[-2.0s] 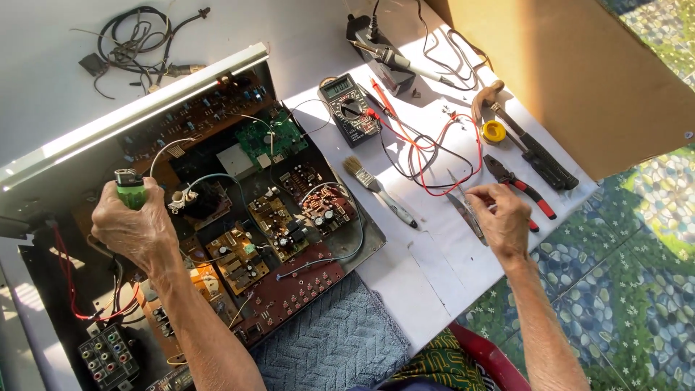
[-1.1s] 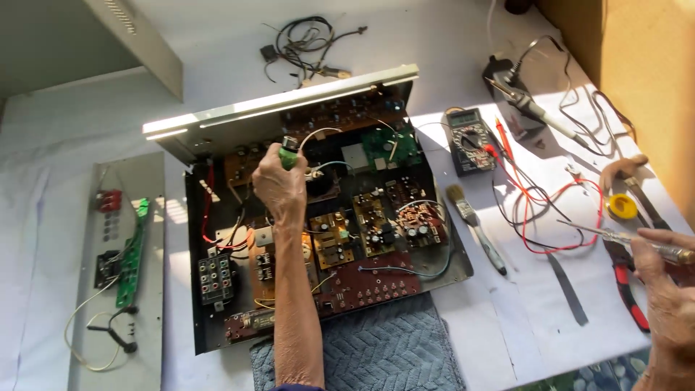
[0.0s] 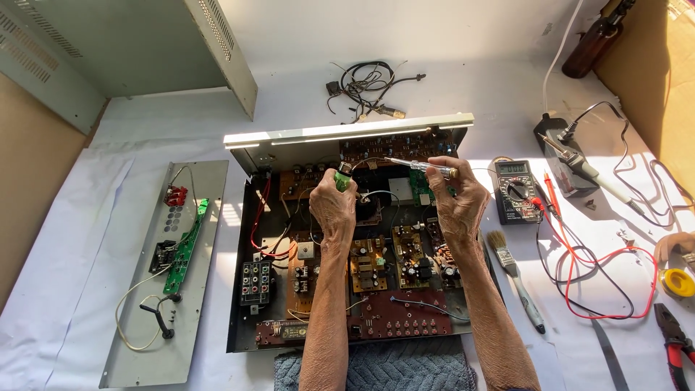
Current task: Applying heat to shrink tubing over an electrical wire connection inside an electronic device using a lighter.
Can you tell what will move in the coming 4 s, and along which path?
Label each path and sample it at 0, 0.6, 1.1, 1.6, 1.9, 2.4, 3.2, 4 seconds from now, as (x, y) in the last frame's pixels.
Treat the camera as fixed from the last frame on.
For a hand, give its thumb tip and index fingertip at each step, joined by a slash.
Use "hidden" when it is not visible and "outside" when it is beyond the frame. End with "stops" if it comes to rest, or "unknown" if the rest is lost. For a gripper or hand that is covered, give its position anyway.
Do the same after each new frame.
right hand: (432, 169)/(435, 163) (431, 167)/(434, 161) (433, 163)/(436, 160) (444, 159)/(442, 159) (446, 158)/(443, 158) stops

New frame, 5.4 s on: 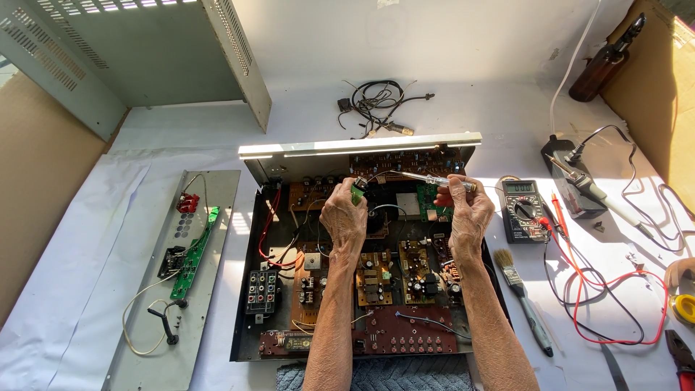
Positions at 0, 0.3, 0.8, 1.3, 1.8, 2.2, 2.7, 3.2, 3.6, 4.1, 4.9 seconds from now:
right hand: (455, 178)/(452, 178) (453, 178)/(452, 181) (454, 176)/(454, 181) (458, 175)/(455, 180) (463, 176)/(457, 180) (479, 175)/(470, 178) (457, 175)/(454, 176) (456, 174)/(455, 175) (451, 177)/(451, 175) stops

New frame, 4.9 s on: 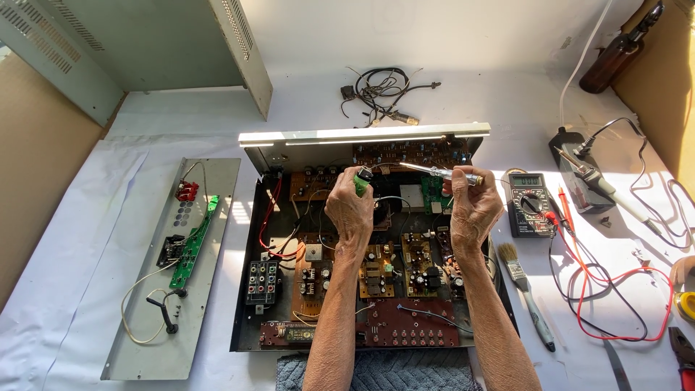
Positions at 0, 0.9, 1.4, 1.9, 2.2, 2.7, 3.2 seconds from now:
clear-handled tester screwdriver: (441, 173) (443, 174) (446, 174) (458, 172) (501, 189) (601, 355) (584, 308)
left hand: (362, 186)/(361, 172) (363, 187)/(362, 172) (363, 188)/(363, 174) (367, 187)/(363, 173) (374, 177)/(363, 172) (368, 174)/(364, 172) (365, 175)/(364, 169)
right hand: (457, 171)/(458, 172) (460, 170)/(457, 172) (464, 169)/(462, 171) (484, 169)/(479, 170) (534, 191)/(529, 190) (588, 313)/(612, 346) (567, 318)/(579, 296)

